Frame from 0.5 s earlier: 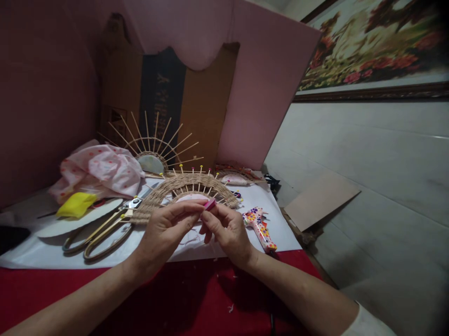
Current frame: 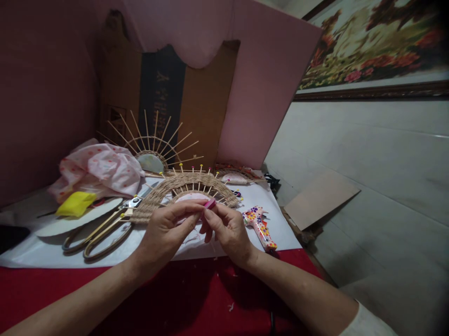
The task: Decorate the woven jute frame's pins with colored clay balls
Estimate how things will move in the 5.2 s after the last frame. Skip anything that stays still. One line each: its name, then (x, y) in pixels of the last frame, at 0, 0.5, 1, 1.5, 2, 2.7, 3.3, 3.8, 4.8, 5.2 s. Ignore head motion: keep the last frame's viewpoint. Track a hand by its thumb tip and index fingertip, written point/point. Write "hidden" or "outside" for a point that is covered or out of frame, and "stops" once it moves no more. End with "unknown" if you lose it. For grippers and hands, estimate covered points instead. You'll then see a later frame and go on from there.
magenta clay in a clear plastic bag: (209, 204) (208, 206) (206, 209) (205, 210) (204, 206) (201, 213) (194, 218) stops
left hand: (203, 214)/(211, 210) (201, 218)/(208, 211) (201, 217)/(204, 222) (198, 219)/(197, 230) (203, 218)/(194, 231) (192, 224)/(188, 234) (207, 233)/(207, 200) (200, 221)/(206, 202) (203, 226)/(209, 206) (202, 227)/(207, 212)
right hand: (206, 212)/(202, 223) (201, 217)/(201, 226) (204, 218)/(203, 231) (206, 225)/(210, 237) (206, 225)/(208, 235) (207, 221)/(207, 231) (207, 218)/(211, 217) (204, 216)/(200, 207) (201, 221)/(201, 214) (199, 221)/(197, 209)

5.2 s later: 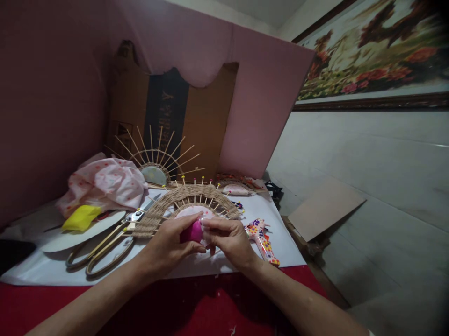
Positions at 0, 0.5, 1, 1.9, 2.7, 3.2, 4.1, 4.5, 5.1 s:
small magenta clay ball: hidden hidden hidden hidden hidden hidden hidden (222, 204) (215, 211)
left hand: (204, 243)/(209, 227) (203, 240)/(210, 223) (202, 238)/(207, 219) (204, 242)/(208, 215) (206, 242)/(209, 233) (204, 241)/(210, 227) (205, 241)/(212, 231) (203, 241)/(207, 231) (202, 236)/(205, 218)
right hand: (201, 237)/(200, 225) (204, 233)/(202, 221) (204, 230)/(198, 222) (203, 232)/(201, 224) (209, 225)/(211, 232) (208, 232)/(199, 227) (205, 228)/(202, 229) (225, 203)/(223, 206) (217, 210)/(215, 209)

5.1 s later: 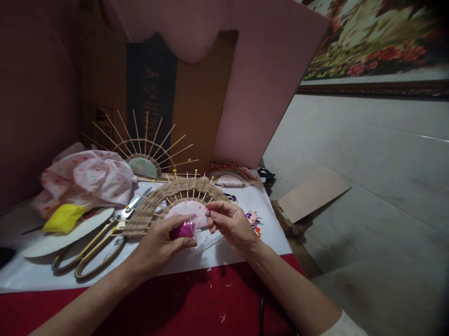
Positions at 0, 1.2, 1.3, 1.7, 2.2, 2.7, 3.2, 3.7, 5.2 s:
magenta clay in a clear plastic bag: (184, 231) (185, 229) (185, 229) (184, 229) (183, 225) (184, 225) (185, 225) (184, 224) (173, 218)
small magenta clay ball: (208, 213) (182, 170) hidden hidden hidden hidden hidden hidden hidden
left hand: (195, 237)/(197, 217) (191, 233)/(195, 219) (191, 236)/(196, 221) (186, 228)/(193, 222) (179, 229)/(190, 220) (178, 229)/(190, 221) (178, 231)/(190, 220) (179, 230)/(190, 221) (182, 220)/(186, 205)
right hand: (209, 213)/(208, 210) (176, 169)/(186, 170) (168, 167)/(177, 171) (164, 168)/(161, 169) (163, 170)/(164, 172) (164, 173)/(165, 175) (168, 175)/(164, 177) (175, 170)/(165, 173) (182, 213)/(183, 216)

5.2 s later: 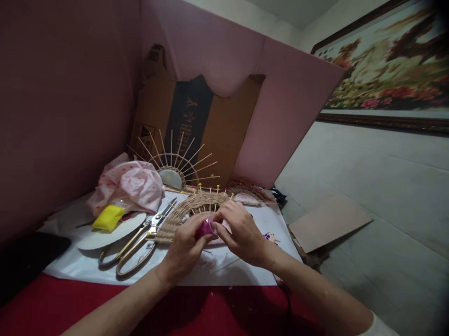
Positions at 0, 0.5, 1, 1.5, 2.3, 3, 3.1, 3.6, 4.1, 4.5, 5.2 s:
magenta clay in a clear plastic bag: (206, 228) (207, 226) (205, 225) (206, 226) (208, 228) (206, 227) (206, 227) (207, 227) (212, 237) stops
small magenta clay ball: hidden hidden hidden hidden hidden (223, 213) (222, 212) (217, 199) (181, 186) hidden hidden
left hand: (212, 231)/(217, 217) (213, 231)/(218, 217) (212, 230)/(216, 216) (214, 230)/(217, 216) (215, 233)/(220, 219) (213, 231)/(216, 216) (213, 231)/(216, 217) (213, 232)/(216, 218) (208, 242)/(219, 234) stops
right hand: (214, 224)/(215, 226) (217, 223)/(211, 221) (229, 205)/(229, 207) (223, 215)/(221, 215) (220, 221)/(220, 227) (224, 209)/(226, 217) (222, 213)/(226, 216) (219, 193)/(219, 201) (180, 187)/(179, 185) (169, 196)/(163, 197) (168, 199)/(162, 203)

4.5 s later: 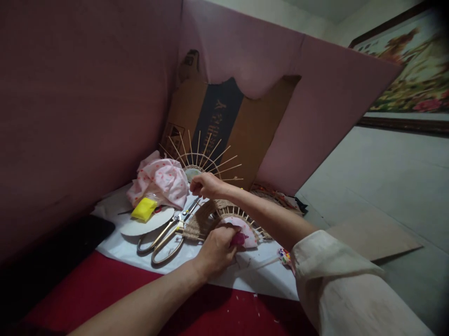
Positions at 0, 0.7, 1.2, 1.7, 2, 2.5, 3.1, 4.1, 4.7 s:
magenta clay in a clear plastic bag: (239, 239) (239, 238) (238, 237) (238, 237) (237, 237) (236, 236) (231, 227) (229, 222) (229, 219)
left hand: (234, 244)/(243, 234) (234, 243)/(243, 238) (233, 242)/(240, 239) (233, 241)/(240, 238) (233, 240)/(241, 236) (232, 241)/(239, 238) (235, 230)/(235, 231) (238, 225)/(240, 216) (236, 223)/(237, 214)
right hand: (196, 193)/(191, 193) (195, 196)/(189, 199) (198, 196)/(192, 201) (201, 196)/(192, 201) (203, 195)/(193, 202) (206, 194)/(191, 197) (211, 175)/(203, 173) (236, 218)/(238, 223) (249, 203)/(251, 209)

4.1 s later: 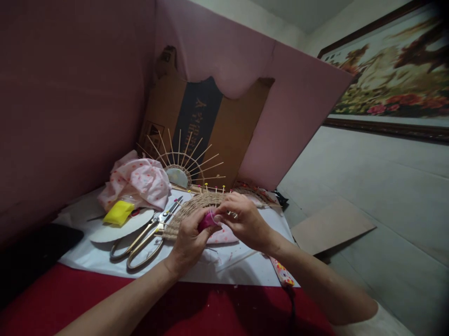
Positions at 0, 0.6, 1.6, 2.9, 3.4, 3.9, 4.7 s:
magenta clay in a clear plastic bag: (208, 220) (209, 217) (210, 220) (217, 232) stops
left hand: (218, 222)/(220, 213) (215, 220)/(217, 212) (217, 225)/(218, 216) (222, 236)/(223, 231) stops
right hand: (215, 215)/(217, 220) (226, 200)/(228, 206) (227, 207)/(229, 207) (164, 215)/(158, 219) (160, 221)/(156, 226) (162, 220)/(158, 225) (164, 219)/(159, 227)

